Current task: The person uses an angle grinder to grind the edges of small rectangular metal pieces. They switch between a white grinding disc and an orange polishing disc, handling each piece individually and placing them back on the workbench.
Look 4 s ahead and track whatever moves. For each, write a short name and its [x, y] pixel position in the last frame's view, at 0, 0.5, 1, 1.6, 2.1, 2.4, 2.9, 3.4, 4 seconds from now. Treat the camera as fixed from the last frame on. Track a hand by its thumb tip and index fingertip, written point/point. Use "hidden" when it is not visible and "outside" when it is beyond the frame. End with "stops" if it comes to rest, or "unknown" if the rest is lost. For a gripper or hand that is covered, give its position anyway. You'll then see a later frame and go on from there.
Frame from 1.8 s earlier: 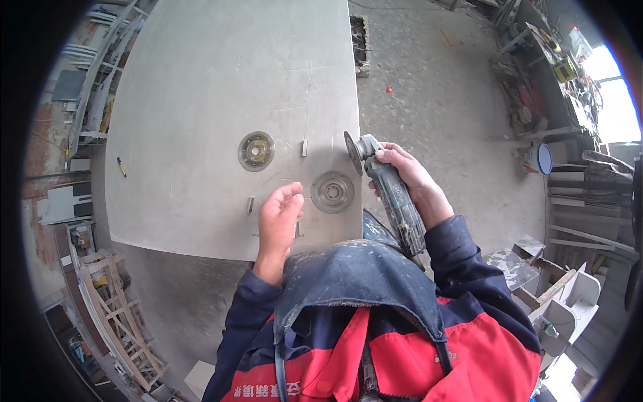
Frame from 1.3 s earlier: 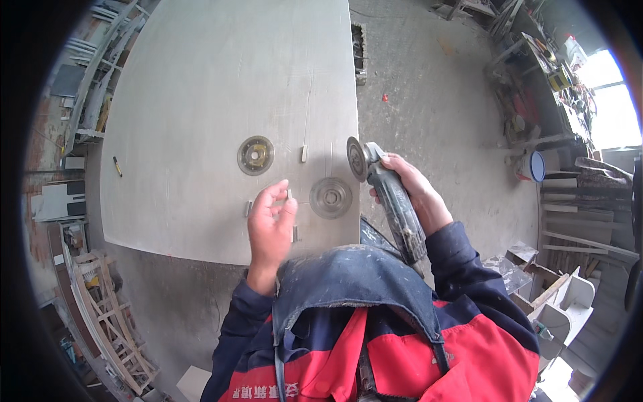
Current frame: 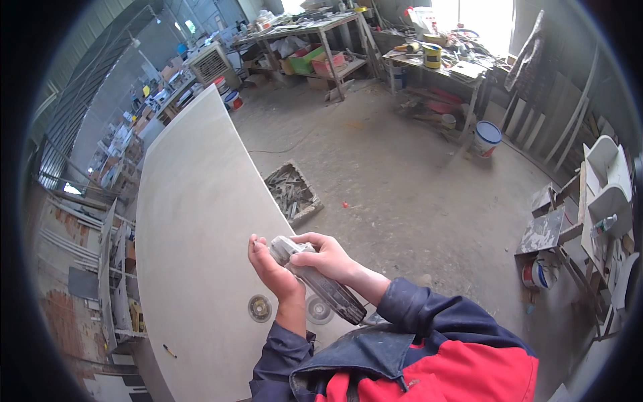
angle grinder: [321, 281] [341, 280] [340, 291] [341, 291] [346, 294] [344, 294] [345, 295] [343, 289] [288, 267]
grey cutting disc with rusty face: [263, 249] [291, 253] [289, 268] [292, 267] [292, 275] [291, 274] [291, 276] [245, 290] [253, 323]
metal flange nut: hidden [287, 254] hidden hidden hidden hidden hidden [295, 315] [295, 315]
left hand: [255, 247]/[256, 237] [286, 270]/[279, 257] [293, 274]/[284, 263] [296, 284]/[282, 274] [306, 286]/[274, 256] [308, 286]/[274, 260] [300, 287]/[272, 267] [264, 296]/[234, 281] [263, 332]/[236, 326]
right hand: [295, 258]/[290, 243] [312, 245]/[304, 260] [313, 256]/[304, 271] [315, 257]/[305, 272] [316, 259]/[305, 276] [315, 262]/[304, 276] [314, 262]/[304, 276] [318, 257]/[309, 272] [290, 259]/[284, 271]

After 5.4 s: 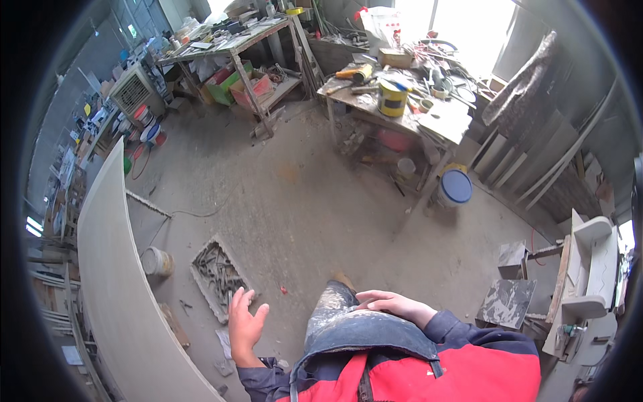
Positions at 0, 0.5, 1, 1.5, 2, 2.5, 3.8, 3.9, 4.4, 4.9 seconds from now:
orange backing pad: hidden hidden hidden hidden hidden hidden [178, 91] [184, 100] [176, 151] [291, 202]
grey sanding disc with orange back: hidden hidden hidden hidden hidden hidden [179, 90] [186, 98] [177, 149] [294, 200]
left hand: [265, 309]/[251, 293] [228, 171]/[222, 162] [189, 146]/[185, 148] [173, 98]/[173, 98] [168, 74]/[168, 73] [189, 53]/[186, 53] [172, 93]/[184, 90] [178, 101]/[191, 101] [173, 147]/[179, 155] [275, 197]/[311, 205]
right hand: [367, 309]/[356, 302] [354, 171]/[335, 176] [266, 128]/[268, 129] [247, 124]/[250, 129] [240, 122]/[244, 125] [219, 125]/[221, 129] [177, 150]/[181, 154] [180, 155]/[184, 160] [177, 206]/[182, 209] [234, 324]/[241, 326]

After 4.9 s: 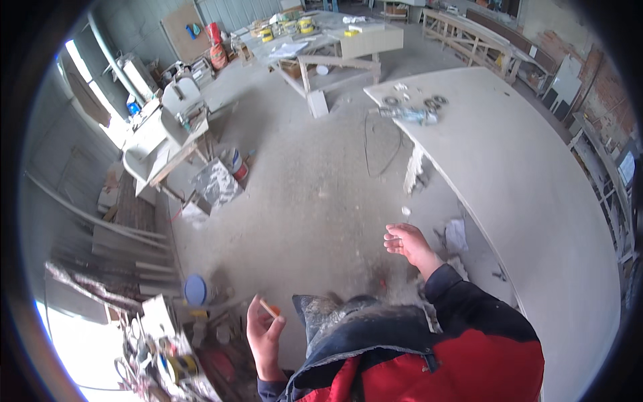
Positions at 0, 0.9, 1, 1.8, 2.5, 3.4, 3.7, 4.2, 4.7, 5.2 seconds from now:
angle grinder: [412, 116] [410, 113] [409, 111] [373, 44] [350, 54] [346, 61] [349, 57] [351, 55] [353, 53] [355, 60]
orange backing pad: [272, 309] [338, 75] [342, 73] [400, 60] [376, 69] [373, 83] [374, 81] [375, 75] [377, 74] [378, 86]
grey sanding disc with orange back: [268, 309] hidden hidden hidden hidden [376, 82] [378, 80] [377, 74] stops
left hand: [282, 319]/[259, 297] [334, 81]/[342, 71] [338, 78]/[347, 69] [399, 50]/[410, 70] [372, 62]/[387, 77] [399, 73]/[414, 65] [378, 68]/[402, 77] [366, 73]/[386, 73] [378, 75]/[387, 73] [393, 68]/[397, 66]
right hand: [391, 228]/[389, 228] [395, 126]/[393, 134] [395, 126]/[392, 133] [376, 66]/[388, 82] [358, 67]/[369, 83] [358, 86]/[369, 85] [359, 79]/[368, 88] [359, 76]/[369, 88] [360, 71]/[371, 86] [358, 83]/[366, 97]

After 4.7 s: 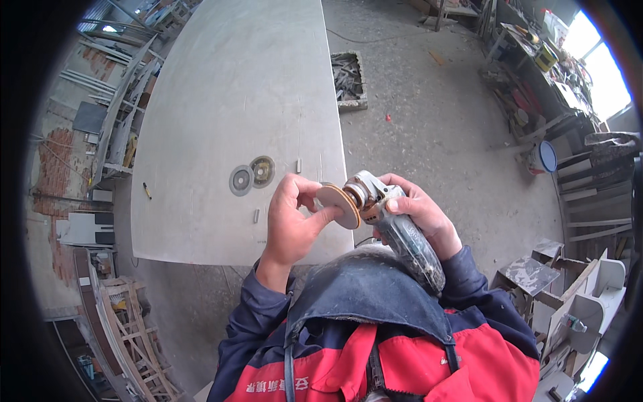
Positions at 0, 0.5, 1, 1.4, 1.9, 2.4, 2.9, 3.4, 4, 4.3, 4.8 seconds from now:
angle grinder: [401, 231] [400, 227] [426, 212] [384, 215] [353, 267] [349, 270] [349, 271] [352, 272] [365, 265] [385, 243] [370, 250]
orange backing pad: [344, 204] [349, 195] [390, 165] [338, 208] [319, 253] [316, 255] [317, 255] [320, 254] [330, 243] [347, 225] [335, 221]
grey sanding disc with orange back: [337, 207] [327, 210] [285, 211] [303, 230] [316, 244] [317, 253] [316, 253] [319, 252] [327, 241] [343, 224] [333, 219]
left hand: [339, 208]/[320, 193] [292, 214]/[280, 218] [268, 199]/[278, 190] [269, 212]/[305, 193] [297, 234]/[329, 212] [297, 237]/[331, 216] [297, 237]/[330, 215] [297, 236]/[333, 213] [324, 243]/[339, 217] [336, 250]/[347, 217] [328, 231]/[337, 195]
right hand: [389, 202]/[369, 187] [396, 192]/[384, 180] [428, 178]/[412, 159] [376, 243]/[375, 181] [357, 294]/[341, 240] [353, 297]/[340, 243] [353, 297]/[339, 245] [355, 295]/[344, 243] [366, 289]/[363, 237] [374, 271]/[386, 216] [367, 270]/[370, 219]

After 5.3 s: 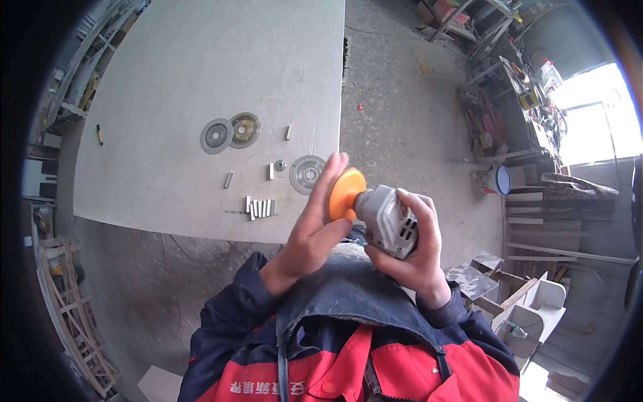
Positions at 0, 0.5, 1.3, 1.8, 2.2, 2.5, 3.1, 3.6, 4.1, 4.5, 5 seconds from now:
angle grinder: [388, 221] [362, 231] [344, 238] [354, 244] [351, 259] [357, 255] [393, 254] [424, 260] [433, 225] [422, 222] [373, 202]
orange backing pad: [347, 196] [327, 198] [320, 227] [317, 222] [312, 232] [322, 226] [370, 227] [421, 221] [418, 183] [394, 182] [320, 185]
grey sanding disc with orange back: [343, 194] [325, 195] hidden hidden hidden hidden hidden hidden hidden hidden hidden
small rectangular metal piece: [272, 207] [272, 207] [272, 207] [272, 207] [272, 207] [272, 207] [272, 207] [272, 207] [278, 204] [277, 208] [269, 174]
left hand: [351, 219]/[342, 161] [324, 201]/[336, 174] [315, 259]/[315, 244] [392, 304]/[386, 270] [387, 317]/[376, 291] [386, 315]/[378, 291] [372, 319]/[373, 303] [261, 220]/[263, 198] [279, 217]/[276, 195] [275, 217]/[271, 193] [261, 179]/[263, 161]
right hand: [374, 248]/[402, 191] [350, 256]/[371, 201] [347, 260]/[357, 226] [338, 255]/[359, 233] [329, 266]/[352, 245] [336, 259]/[362, 240] [381, 255]/[394, 239] [431, 248]/[423, 251] [439, 219]/[426, 209] [421, 235]/[407, 206] [370, 244]/[368, 189]

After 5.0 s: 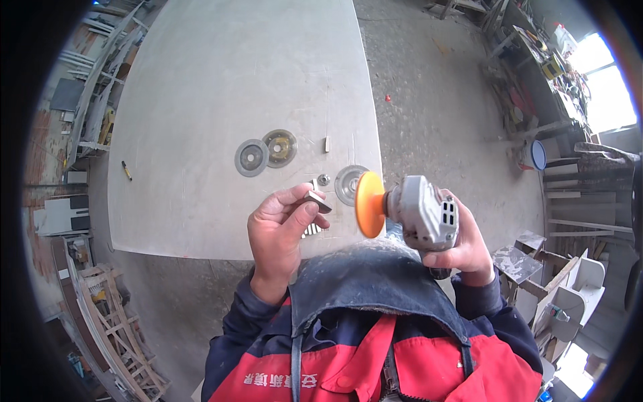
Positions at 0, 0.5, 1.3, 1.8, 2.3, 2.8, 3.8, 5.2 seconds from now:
angle grinder: [426, 216] [401, 228] [411, 218] [417, 205] [439, 209] [411, 216] [418, 211] [415, 210]
orange backing pad: [371, 204] [340, 225] [356, 213] [371, 196] [393, 188] [358, 210] [364, 205] [355, 207]
left hand: [311, 206]/[309, 187] [322, 208]/[323, 195] [319, 214]/[315, 198] [311, 216]/[308, 200] [337, 262]/[346, 254] [323, 207]/[321, 188] [315, 210]/[309, 193] [313, 220]/[307, 206]
right hand: [427, 261]/[418, 201] [408, 272]/[401, 202] [418, 260]/[411, 199] [420, 234]/[415, 191] [437, 233]/[432, 191] [418, 259]/[411, 199] [424, 254]/[417, 191] [422, 254]/[411, 195]

